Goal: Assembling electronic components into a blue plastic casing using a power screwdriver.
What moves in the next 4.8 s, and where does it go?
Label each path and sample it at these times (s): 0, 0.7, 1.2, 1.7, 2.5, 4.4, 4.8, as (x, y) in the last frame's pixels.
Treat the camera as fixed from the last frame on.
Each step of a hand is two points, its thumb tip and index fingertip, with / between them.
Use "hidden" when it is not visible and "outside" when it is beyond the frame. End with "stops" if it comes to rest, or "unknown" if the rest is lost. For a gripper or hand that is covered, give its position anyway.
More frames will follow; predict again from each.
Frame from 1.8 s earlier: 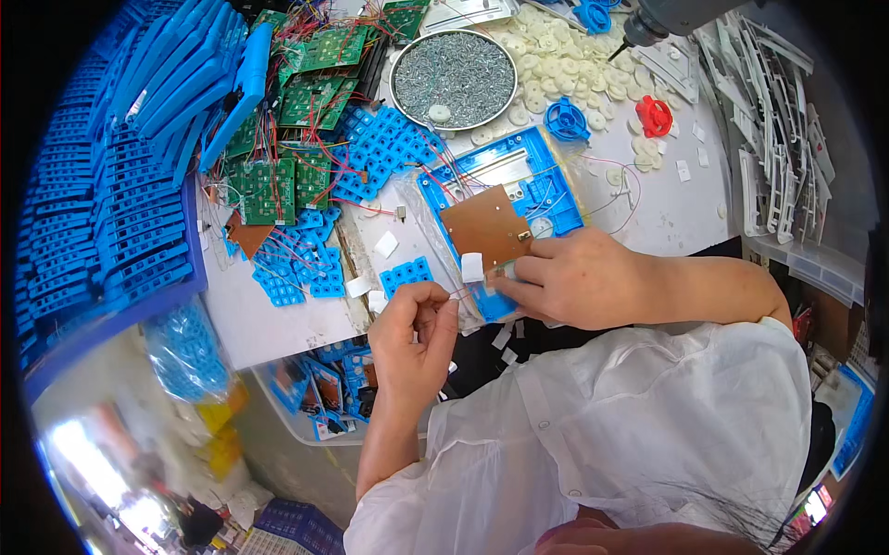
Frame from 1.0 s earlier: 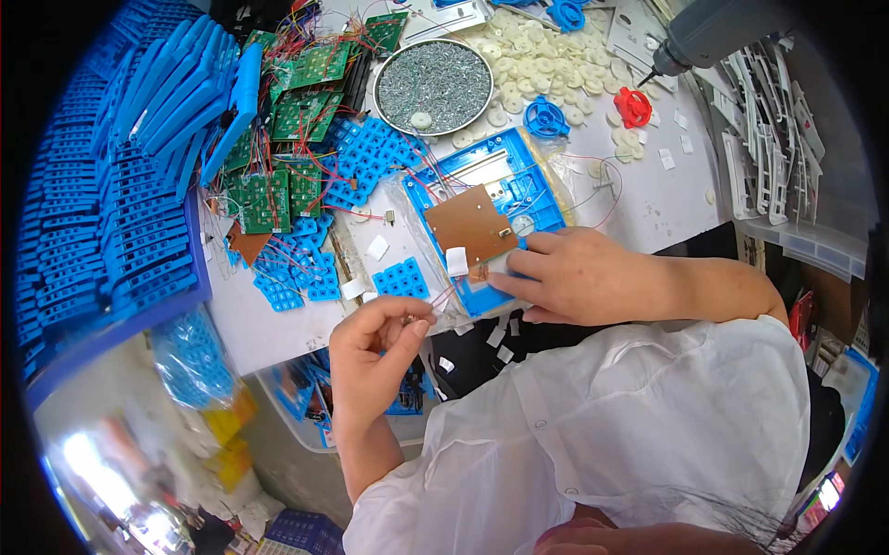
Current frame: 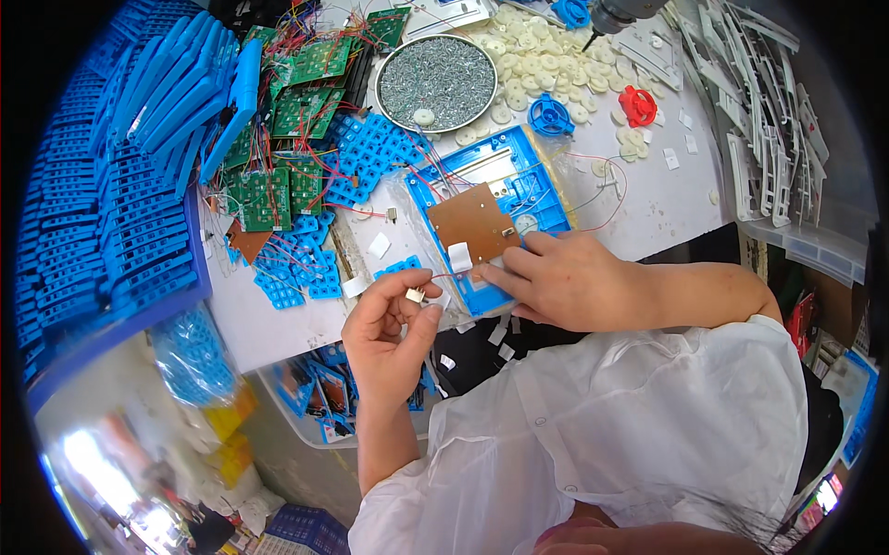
small metal connector on red wires: (415, 296) (399, 279) (402, 278) (500, 249) (537, 262) (563, 268) (570, 263)
left hand: (433, 310)/(422, 273) (407, 286)/(399, 264) (419, 289)/(412, 269) (441, 266)/(432, 227) (472, 312)/(468, 292) (529, 308)/(545, 272) (544, 314)/(565, 273)
right hand: (520, 310)/(484, 272) (519, 323)/(487, 279) (551, 286)/(533, 252) (496, 263)/(498, 258) (533, 276)/(524, 255) (570, 281)/(568, 268) (580, 269)/(572, 264)

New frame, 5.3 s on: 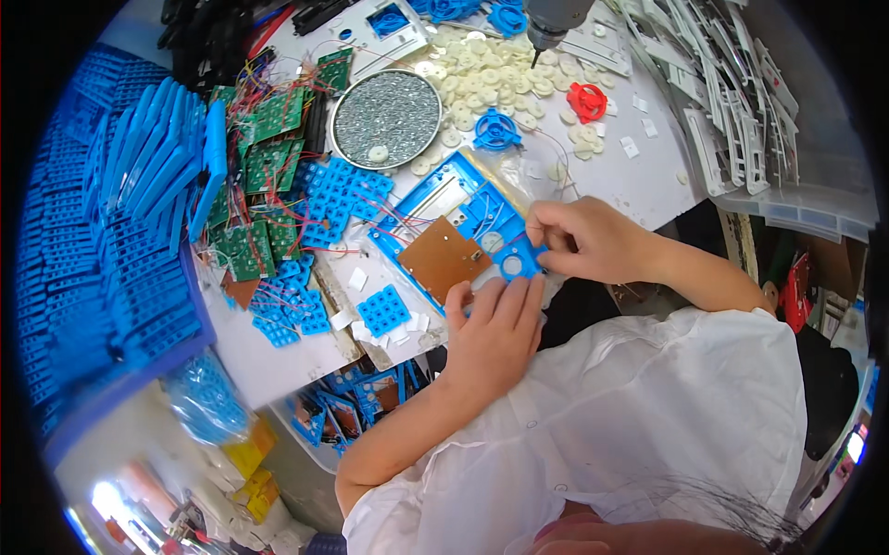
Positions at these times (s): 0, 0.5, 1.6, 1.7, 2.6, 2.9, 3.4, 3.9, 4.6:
left hand: (532, 324)/(539, 284) (468, 294)/(457, 272) (469, 283)/(454, 230) (468, 290)/(454, 237) (448, 289)/(439, 233) (456, 301)/(452, 251) (457, 279)/(448, 261) (398, 206)/(382, 209) (436, 213)/(437, 208)
right hand: (548, 259)/(542, 240) (434, 224)/(424, 210) (481, 299)/(461, 293) (489, 246)/(472, 232) (465, 268)/(462, 257) (450, 225)/(444, 223) (427, 186)/(424, 177) (494, 227)/(487, 217) (468, 221)/(467, 210)

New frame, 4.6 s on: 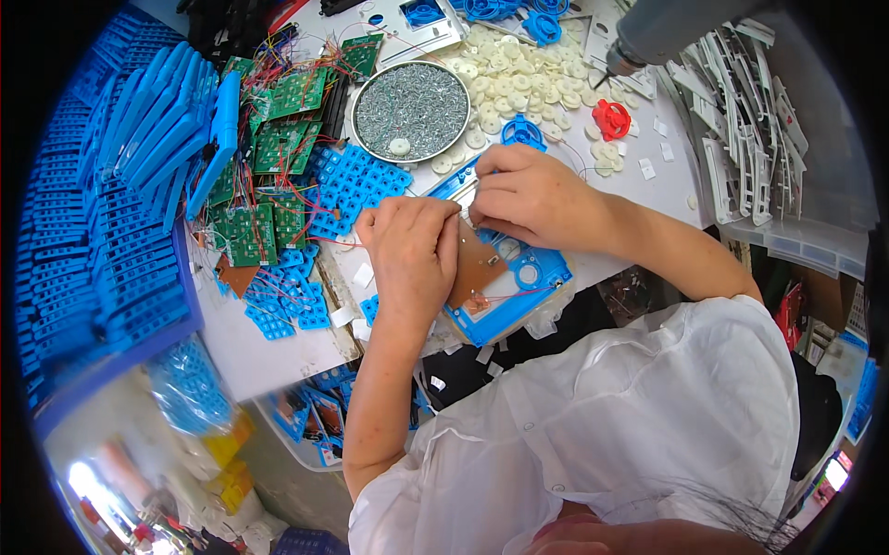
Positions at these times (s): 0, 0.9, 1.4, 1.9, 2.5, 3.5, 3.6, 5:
left hand: (453, 216)/(455, 211) (461, 222)/(459, 221) (474, 232)/(475, 224) (454, 212)/(441, 206) (446, 215)/(439, 214) (377, 266)/(378, 249) (374, 265)/(375, 249) (399, 222)/(380, 210)
right hand: (485, 227)/(486, 216) (513, 247)/(491, 229) (509, 251)/(502, 237) (513, 246)/(496, 235) (511, 252)/(480, 229) (525, 253)/(492, 229) (523, 253)/(492, 229) (425, 204)/(414, 194)

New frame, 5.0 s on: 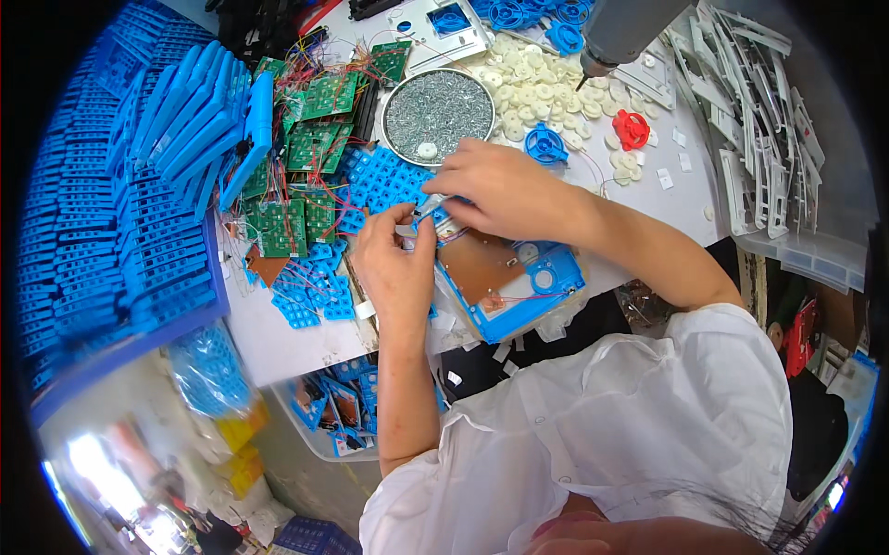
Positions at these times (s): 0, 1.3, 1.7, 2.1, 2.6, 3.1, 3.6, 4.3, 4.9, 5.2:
small black switch on red wires: (415, 222) (453, 240) (461, 243) (463, 243) (481, 253) (438, 240) (429, 250) (459, 249) (478, 243) hidden
long black plastic mechanism: hidden hidden hidden hidden (371, 12) (412, 130) (498, 258) (496, 262) (503, 264) (503, 267)
left hand: (424, 223)/(407, 211) (457, 250)/(447, 242) (459, 253)/(454, 246) (460, 251)/(452, 243) (477, 262)/(471, 251) (438, 248)/(432, 239) (429, 255)/(424, 249) (452, 259)/(450, 250) (462, 260)/(461, 254) (464, 259)/(460, 258)
right hand: (450, 207)/(440, 197) (500, 260)/(460, 233) (524, 252)/(465, 231) (475, 165)/(429, 139) (375, 14)/(363, 4) (407, 88)/(412, 82) (492, 217)/(498, 226) (525, 270)/(497, 237) (528, 268)/(487, 235) (529, 270)/(489, 244)

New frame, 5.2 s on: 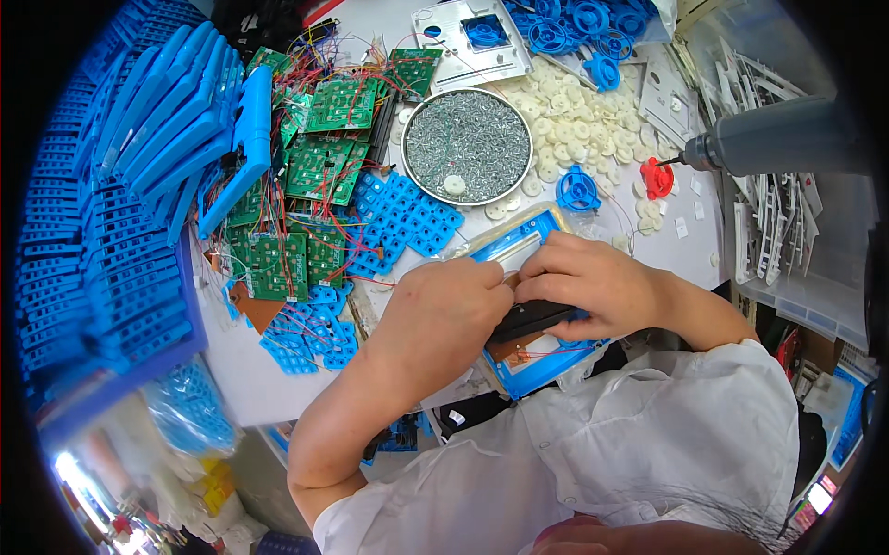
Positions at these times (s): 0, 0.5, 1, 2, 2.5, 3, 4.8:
long black plastic mechanism: (528, 318) (529, 321) (524, 326) (521, 328) (526, 324) (522, 313) (511, 324)
gray power screwdriver: (782, 139) (782, 139) (782, 139) (782, 139) (782, 139) (805, 129) (700, 345)
left hand: (492, 312)/(490, 312) (499, 346)/(496, 318) (500, 326)/(494, 311) (501, 305)/(498, 298) (469, 141)/(457, 139) (474, 129)/(466, 132) (514, 347)/(497, 311)
right hand: (557, 324)/(523, 299) (557, 328)/(519, 308) (559, 334)/(528, 316) (561, 332)/(516, 309) (556, 327)/(523, 289) (782, 138)/(798, 92) (555, 389)/(539, 338)

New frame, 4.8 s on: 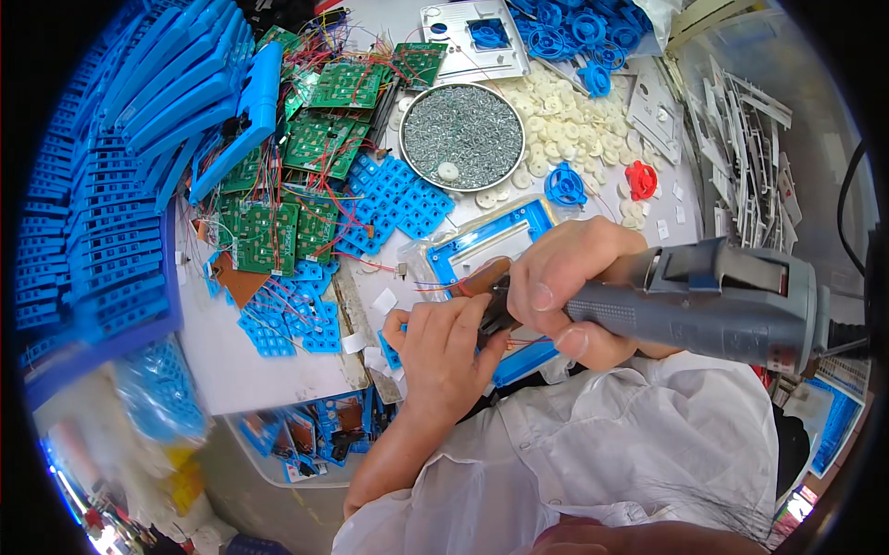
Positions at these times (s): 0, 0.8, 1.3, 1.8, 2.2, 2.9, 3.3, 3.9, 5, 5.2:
long black plastic mechanism: (497, 311) (492, 314) (517, 298) (480, 249) (495, 253) (497, 250) (492, 250) (488, 256) (530, 251) (530, 251)
gray power screwdriver: (694, 305) (665, 356) (775, 219) (798, 92) (798, 92) (798, 92) (798, 92) (798, 92) (735, 77) (698, 62)
left hand: (498, 335)/(485, 296) (497, 331)/(484, 299) (488, 328)/(485, 293) (450, 271)/(434, 237) (466, 299)/(446, 256) (473, 318)/(479, 293) (472, 313)/(476, 289) (472, 319)/(479, 295) (468, 139)/(464, 140) (476, 134)/(466, 135)
right hand: (555, 353)/(542, 294) (500, 343)/(509, 324) (654, 268)/(646, 104) (528, 259)/(503, 245) (540, 263)/(500, 248) (537, 254)/(495, 243) (529, 259)/(488, 233) (532, 257)/(496, 233) (659, 117)/(684, 49) (624, 113)/(622, 32)

